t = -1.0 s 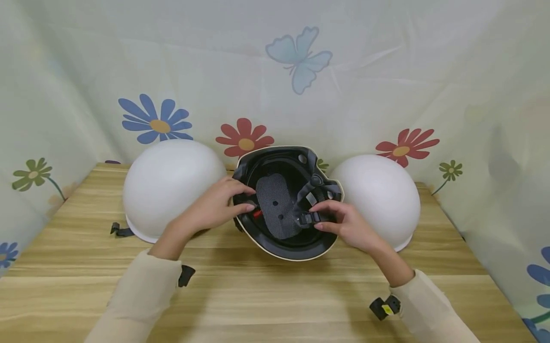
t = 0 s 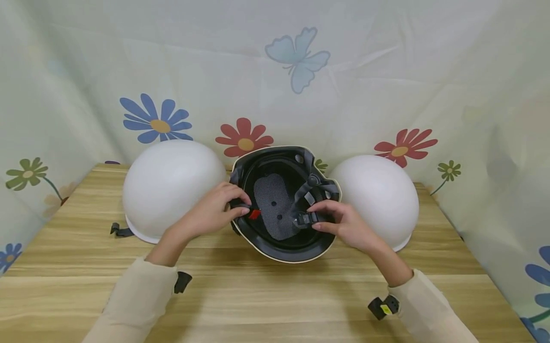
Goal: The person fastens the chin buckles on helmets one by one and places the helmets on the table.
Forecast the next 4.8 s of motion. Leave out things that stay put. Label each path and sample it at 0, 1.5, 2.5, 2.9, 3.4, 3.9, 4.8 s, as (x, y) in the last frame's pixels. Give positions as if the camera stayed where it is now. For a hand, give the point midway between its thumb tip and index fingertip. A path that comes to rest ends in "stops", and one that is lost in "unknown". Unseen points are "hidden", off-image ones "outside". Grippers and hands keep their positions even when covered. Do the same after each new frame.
left hand: (244, 208) (257, 202) (265, 205) stops
right hand: (304, 218) (292, 210) (288, 208) (289, 208) (289, 208) (288, 211) (287, 214)

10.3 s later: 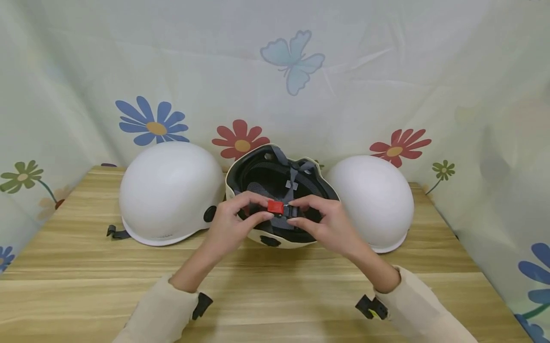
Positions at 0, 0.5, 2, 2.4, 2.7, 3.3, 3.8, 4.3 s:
left hand: (266, 211) (268, 211) (252, 227) (260, 229) (271, 234) (266, 234) (272, 238) (273, 240)
right hand: (284, 215) (281, 216) (314, 233) (301, 231) (295, 232) (308, 225) stops

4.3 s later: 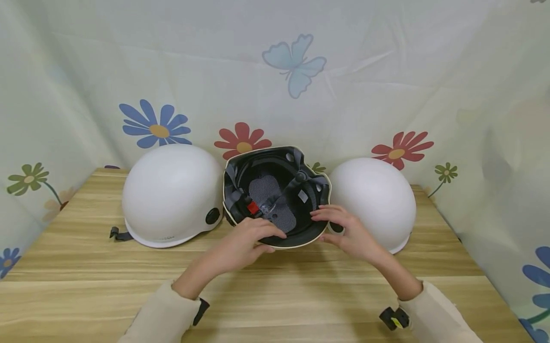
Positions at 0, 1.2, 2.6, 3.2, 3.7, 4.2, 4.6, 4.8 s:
cream helmet: (277, 197) (274, 201) (280, 198) (280, 203) (278, 207) (275, 210) (276, 212) (276, 214)
left hand: (275, 242) (277, 216) (230, 177) (232, 190) (229, 200) (228, 205) (231, 209) (232, 211)
right hand: (309, 227) (317, 203) (325, 200) (325, 201) (323, 206) (319, 209) stops

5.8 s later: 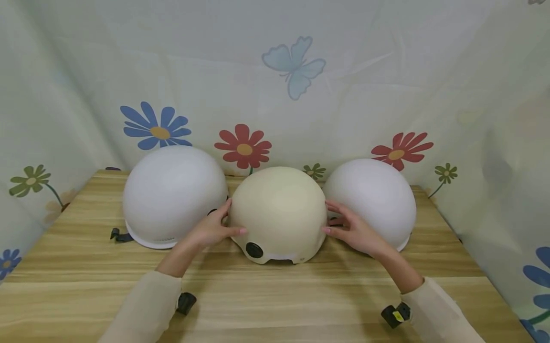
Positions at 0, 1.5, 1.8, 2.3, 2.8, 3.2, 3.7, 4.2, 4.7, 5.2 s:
cream helmet: (278, 214) (278, 201) stops
left hand: (235, 210) (238, 202) (237, 205) (223, 212) (197, 220) (163, 222) (131, 220) stops
right hand: (318, 214) (313, 206) (313, 208) (310, 217) (306, 222) (302, 228) (294, 233) (273, 239) (249, 234) (232, 225)

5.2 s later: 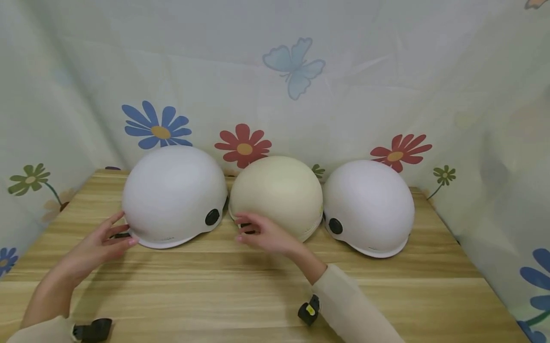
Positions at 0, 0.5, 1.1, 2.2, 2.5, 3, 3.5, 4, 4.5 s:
left hand: (128, 222) (129, 224) (128, 225) (127, 216) (125, 208) (130, 203) (130, 205) (123, 210) (128, 209)
right hand: (231, 225) (219, 219) (211, 218) (210, 223) (210, 223) (210, 218) (209, 210) (214, 215) (215, 221)

